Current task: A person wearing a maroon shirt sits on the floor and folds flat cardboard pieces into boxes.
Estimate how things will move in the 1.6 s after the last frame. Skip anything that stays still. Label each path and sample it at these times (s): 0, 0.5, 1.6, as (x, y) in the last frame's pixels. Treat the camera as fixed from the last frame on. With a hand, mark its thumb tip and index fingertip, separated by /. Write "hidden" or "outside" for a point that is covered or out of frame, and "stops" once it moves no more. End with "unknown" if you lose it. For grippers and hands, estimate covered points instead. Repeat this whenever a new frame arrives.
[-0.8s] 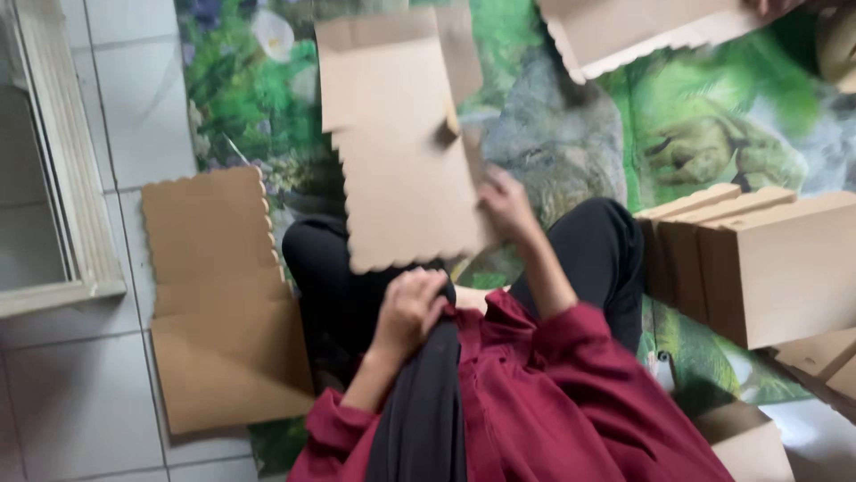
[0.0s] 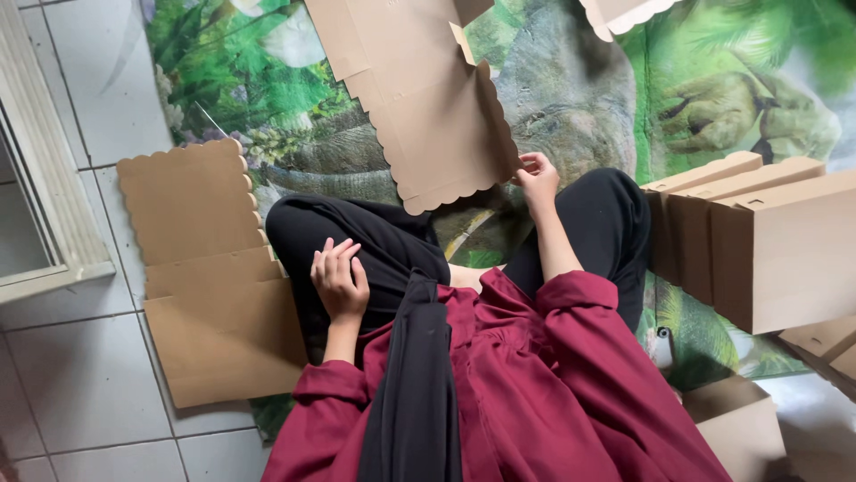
right hand: (515, 170)/(520, 158) (499, 175)/(496, 164) (398, 212)/(420, 189)

